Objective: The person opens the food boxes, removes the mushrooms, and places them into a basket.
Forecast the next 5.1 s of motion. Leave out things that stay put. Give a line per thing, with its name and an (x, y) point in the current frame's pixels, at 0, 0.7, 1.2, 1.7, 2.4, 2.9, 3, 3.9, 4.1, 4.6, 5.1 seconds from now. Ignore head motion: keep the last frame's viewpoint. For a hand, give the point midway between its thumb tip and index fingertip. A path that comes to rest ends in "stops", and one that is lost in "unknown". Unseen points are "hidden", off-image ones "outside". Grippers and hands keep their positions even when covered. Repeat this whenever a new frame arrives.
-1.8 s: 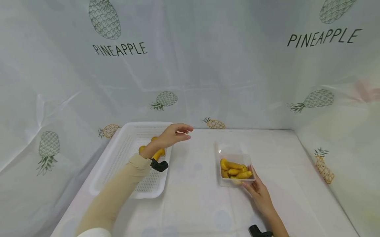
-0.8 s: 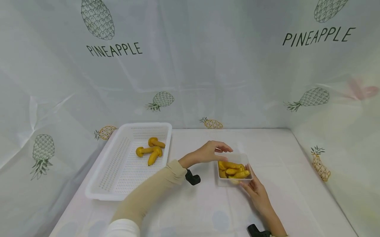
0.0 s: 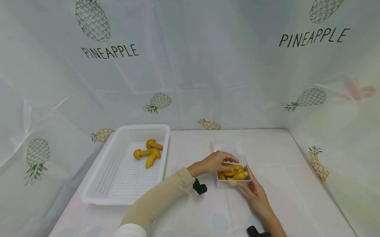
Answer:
yellow mushroom: (232, 167) (232, 165) (231, 162) (226, 153) (190, 134) (155, 138) (149, 142) (135, 162) (136, 164) (137, 164) (141, 167)
left hand: (239, 169) (239, 167) (240, 162) (236, 151) (197, 130) (160, 133) (153, 138) (141, 159) (142, 161) (141, 160) (142, 152)

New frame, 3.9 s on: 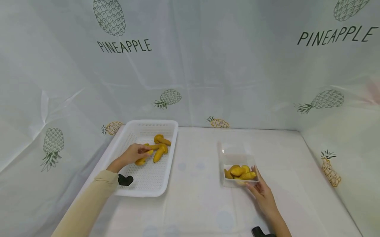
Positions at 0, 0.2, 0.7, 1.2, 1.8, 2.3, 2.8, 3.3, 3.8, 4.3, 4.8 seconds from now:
yellow mushroom: (144, 157) (145, 158) (146, 158) (150, 162) stops
left hand: (150, 154) (150, 155) (149, 155) (151, 147) (186, 138) (223, 149) (244, 164) (247, 173) (246, 175) (248, 173) (248, 171)

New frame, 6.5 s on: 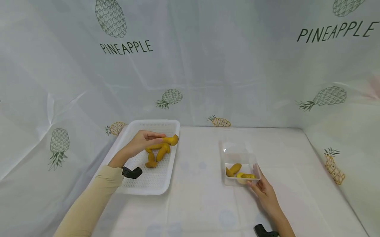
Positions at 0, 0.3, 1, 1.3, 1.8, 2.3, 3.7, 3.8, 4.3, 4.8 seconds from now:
yellow mushroom: (169, 140) (159, 147) (162, 155) (163, 157) (159, 168) stops
left hand: (163, 140) (154, 146) (159, 155) (159, 157) (157, 155) (161, 144) (244, 160) (249, 165) (258, 175) (258, 181)

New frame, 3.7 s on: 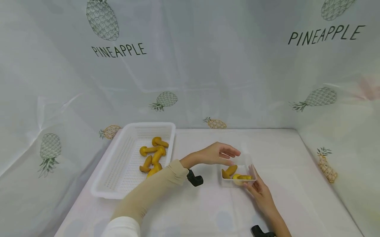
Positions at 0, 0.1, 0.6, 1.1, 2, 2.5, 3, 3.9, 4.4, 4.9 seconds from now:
yellow mushroom: (242, 178) (242, 178) (242, 178) (244, 177) (242, 174) (239, 172) (235, 157) (178, 134) (143, 144) (132, 156)
left hand: (239, 162) (244, 166) (253, 176) (254, 182) (253, 181) (251, 169) (242, 148) (180, 126) (144, 136) (136, 148)

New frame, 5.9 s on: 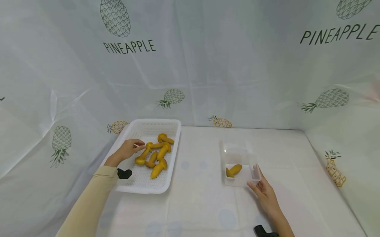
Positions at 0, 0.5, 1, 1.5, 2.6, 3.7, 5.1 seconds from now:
yellow mushroom: (234, 170) (234, 170) (234, 170) (234, 170) hidden (242, 175) (244, 164)
left hand: (144, 147) (155, 139) (189, 137) (222, 154) (248, 173) (250, 177) (254, 164)

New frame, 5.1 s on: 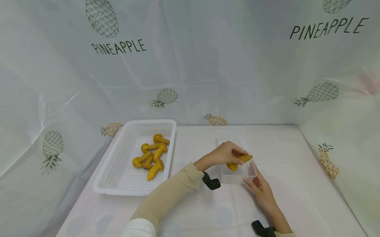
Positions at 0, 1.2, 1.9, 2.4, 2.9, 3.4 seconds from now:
yellow mushroom: (239, 161) (169, 137) (143, 162) (138, 174) stops
left hand: (248, 161) (174, 134) (145, 162) (142, 175) stops

